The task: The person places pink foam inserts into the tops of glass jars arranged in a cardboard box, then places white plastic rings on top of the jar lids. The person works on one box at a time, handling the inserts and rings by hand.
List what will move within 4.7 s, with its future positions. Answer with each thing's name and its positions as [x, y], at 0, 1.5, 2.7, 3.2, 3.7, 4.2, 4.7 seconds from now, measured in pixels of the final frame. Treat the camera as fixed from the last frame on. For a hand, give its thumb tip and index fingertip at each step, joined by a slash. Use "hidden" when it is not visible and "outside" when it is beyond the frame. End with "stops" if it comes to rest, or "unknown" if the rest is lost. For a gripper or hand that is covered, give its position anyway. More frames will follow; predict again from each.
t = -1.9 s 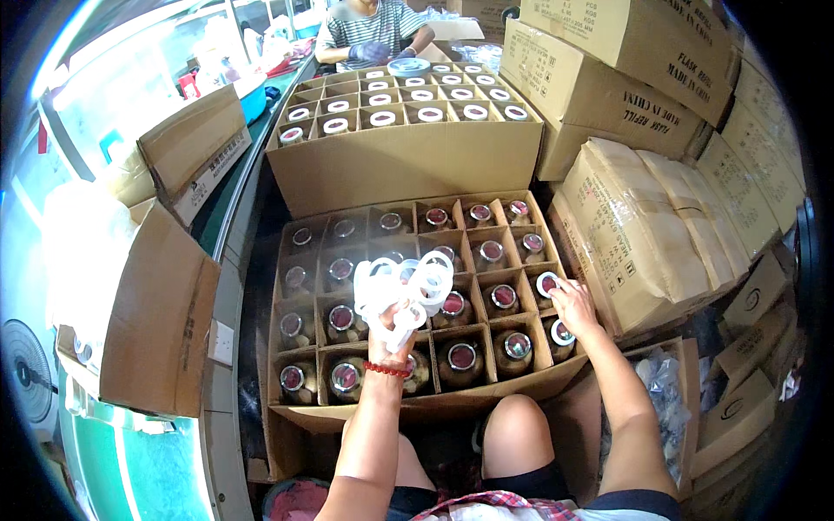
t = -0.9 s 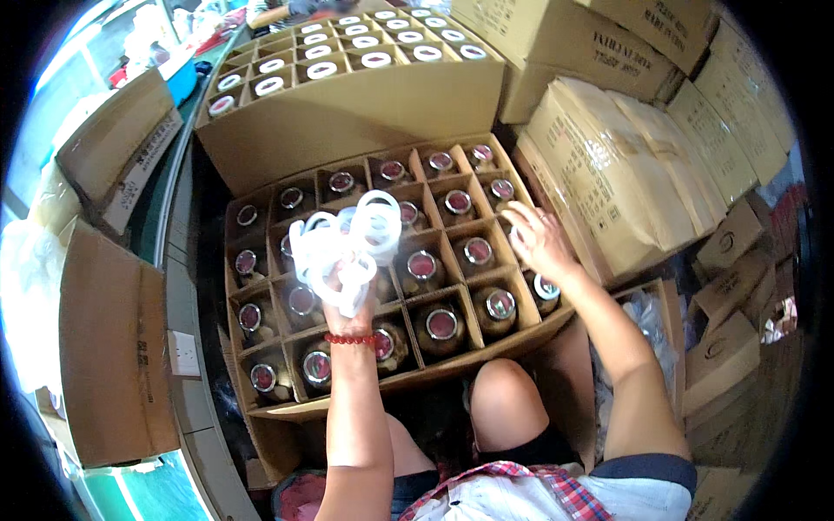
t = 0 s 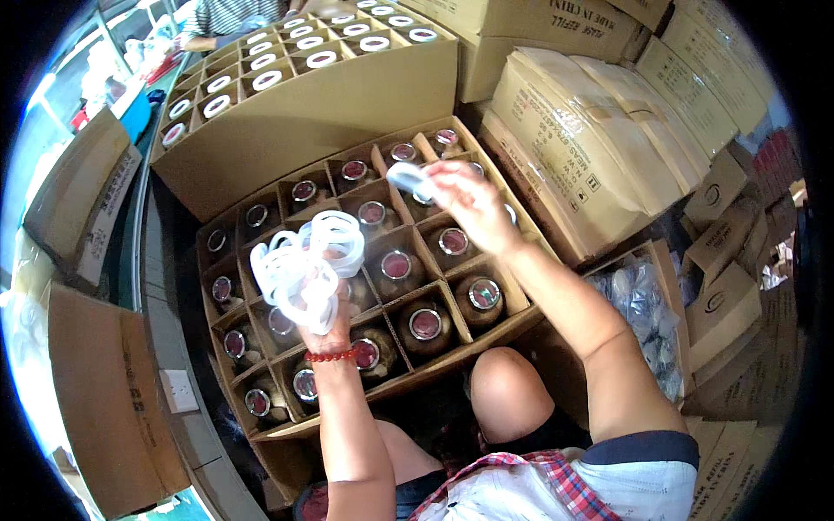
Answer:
white plastic ring: [410, 180] [476, 171] stops
white plastic ring: hidden hidden hidden [339, 224] [458, 118] [452, 137] [452, 138]
right hand: [435, 195]/[427, 184] [485, 183]/[482, 176] [383, 243]/[367, 220] [364, 230]/[353, 218] [461, 130]/[460, 124] [462, 147]/[459, 142] [468, 146]/[462, 140]

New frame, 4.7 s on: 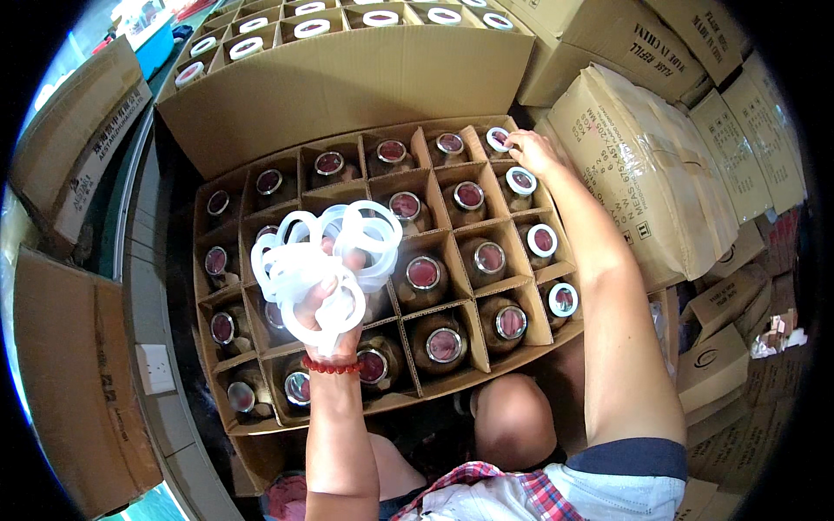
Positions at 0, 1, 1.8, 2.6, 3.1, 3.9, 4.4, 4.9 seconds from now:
bunch of white plastic rings: [325, 267] [330, 265] [328, 266] [319, 266] [323, 271] [333, 269] [349, 268] [383, 277]
white plastic ring: hidden hidden [375, 225] [448, 145] stops
white plastic ring: hidden hidden hidden hidden hidden hidden [363, 159] [401, 148]
left hand: [330, 283]/[315, 241] [332, 279]/[324, 239] [338, 274]/[330, 239] [332, 282]/[318, 239] [341, 281]/[335, 245] [354, 274]/[343, 239] [375, 271]/[365, 241] [399, 284]/[395, 255]
right hand: [514, 150]/[509, 143] [532, 196]/[521, 183] [408, 258]/[398, 234] [452, 166]/[453, 158] [459, 159]/[457, 150] [392, 182]/[383, 168] [366, 147]/[361, 145] [402, 145]/[405, 135]

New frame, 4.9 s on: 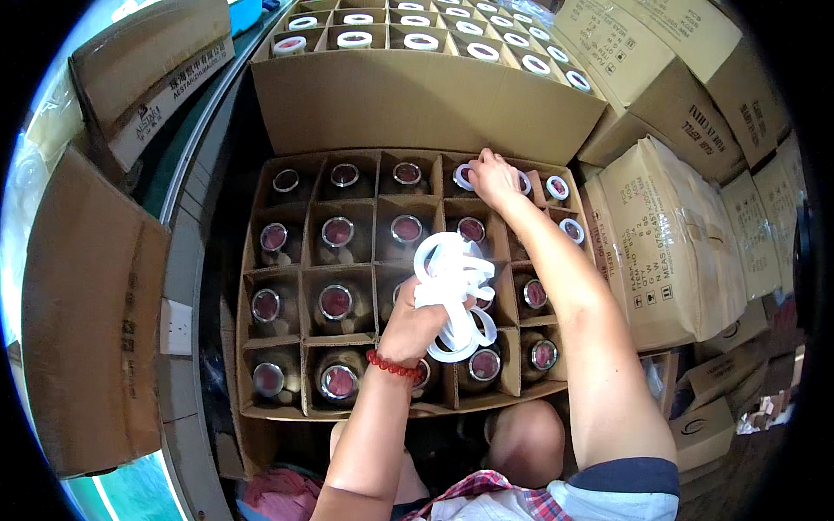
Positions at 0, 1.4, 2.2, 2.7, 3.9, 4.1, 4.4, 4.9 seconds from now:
bunch of white plastic rings: [455, 289] [447, 285] [405, 269] [402, 276] [400, 275] [409, 275] stops
white plastic ring: hidden hidden [426, 234] [432, 243] [526, 233] stops
left hand: [470, 299]/[469, 272] [456, 295]/[460, 265] [420, 261]/[415, 243] [420, 261]/[410, 240] [414, 262]/[403, 242] [422, 263]/[410, 242] [427, 266]/[417, 244] [421, 263]/[421, 247]
right hand: [470, 173]/[474, 165] [463, 247]/[446, 230] [447, 257]/[439, 247] [445, 272]/[444, 258] [534, 252]/[532, 242] [528, 247]/[526, 235] [497, 269]/[497, 232] [545, 298]/[542, 285]

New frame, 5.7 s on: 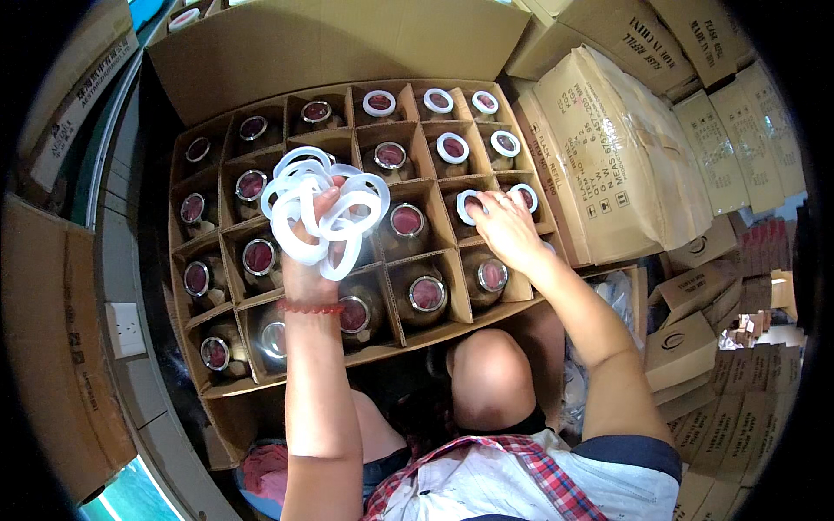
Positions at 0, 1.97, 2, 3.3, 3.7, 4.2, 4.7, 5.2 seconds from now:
bunch of white plastic rings: [323, 208] [340, 216] [340, 214] [300, 229] [305, 233] [324, 227] [276, 230] [277, 229]
white plastic ring: hidden [397, 216] [398, 213] [497, 275] [497, 279] [497, 283] stops
white plastic ring: hidden hidden hidden hidden hidden [362, 263] [392, 148] [397, 157]
left hand: [328, 193]/[327, 174] [354, 203]/[356, 183] [356, 203]/[359, 183] [300, 219]/[311, 200] [311, 223]/[313, 200] [329, 215]/[334, 201] [287, 218]/[284, 200] [285, 218]/[284, 201]
right hand: [483, 223]/[470, 205] [423, 203]/[414, 197] [429, 201]/[421, 199] [510, 291]/[508, 282] [502, 287]/[499, 269] [392, 281]/[381, 245] [400, 142]/[406, 134] [401, 164]/[398, 154]

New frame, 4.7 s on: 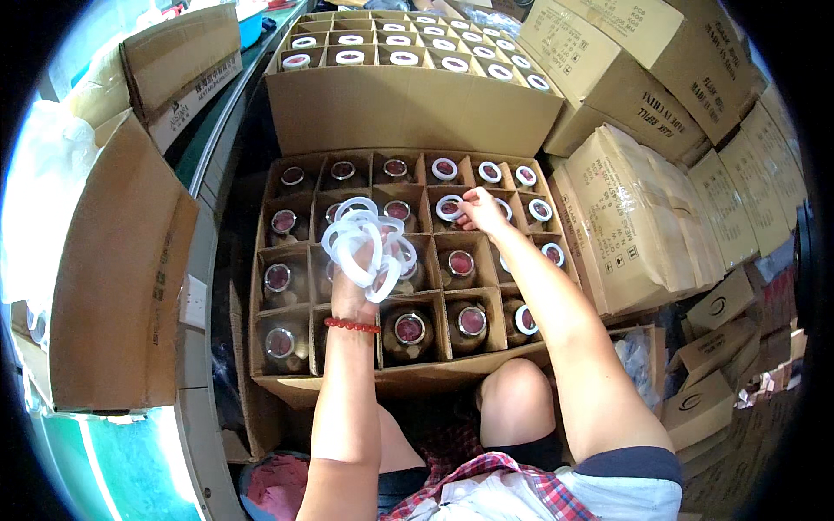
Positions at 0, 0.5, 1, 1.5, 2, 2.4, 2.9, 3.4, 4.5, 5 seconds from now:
bunch of white plastic rings: [366, 246] [367, 246] [368, 242] [363, 243] [367, 244] [382, 249] [395, 259] [386, 256] [382, 258] [404, 282]
white plastic ring: hidden hidden hidden hidden hidden hidden [465, 202] [461, 261] stops
left hand: [379, 237]/[375, 226] [377, 237]/[374, 227] [376, 236]/[374, 224] [373, 234]/[373, 226] [379, 236]/[379, 227] [401, 247]/[396, 232] [408, 259]/[402, 239] [401, 255]/[394, 232] [400, 254]/[394, 230] [426, 282]/[424, 249]
right hand: [457, 203]/[461, 198] [456, 221]/[454, 213] [453, 207]/[452, 200] [456, 221]/[454, 215] [473, 220]/[463, 215] [435, 210]/[429, 191] [471, 214]/[467, 206] [462, 280]/[464, 272] [471, 255]/[467, 246] [446, 254]/[439, 249]

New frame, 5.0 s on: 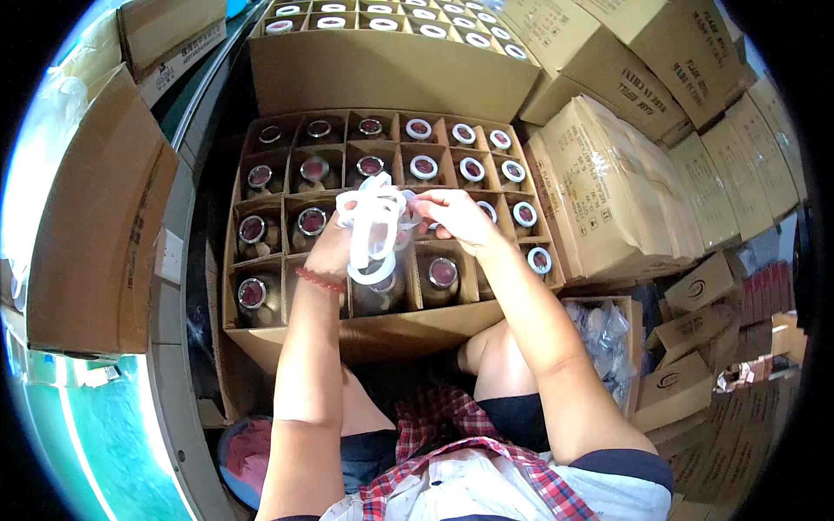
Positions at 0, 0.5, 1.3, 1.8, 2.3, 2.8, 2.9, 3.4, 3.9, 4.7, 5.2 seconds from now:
bunch of white plastic rings: [375, 225] [304, 249] [276, 273] [288, 272] [291, 269] [281, 261] [278, 259] [275, 258] stops
white plastic ring: [405, 208] [443, 284] [439, 280] [422, 303] stops
white plastic ring: hidden hidden hidden hidden [314, 291] [369, 294] [373, 290] [367, 296] [365, 312] stops
white plastic ring: hidden hidden hidden hidden hidden hidden hidden hidden hidden [313, 253] [388, 228]
left hand: [396, 224]/[396, 195] [325, 245]/[323, 220] [288, 268]/[285, 243] [298, 266]/[295, 238] [304, 260]/[304, 231] [291, 250]/[287, 228] [287, 250]/[284, 228] [283, 246]/[280, 225] [280, 253]/[273, 224] [283, 250]/[281, 224] [279, 245]/[274, 221]
right hand: [417, 201]/[411, 197] [455, 287]/[454, 282] [460, 279]/[452, 265] [412, 275]/[412, 252] [358, 279]/[353, 263] [402, 289]/[398, 284] [407, 287]/[401, 280] [405, 296]/[396, 285] [356, 328]/[351, 318] [340, 276]/[326, 254] [401, 242]/[398, 231]

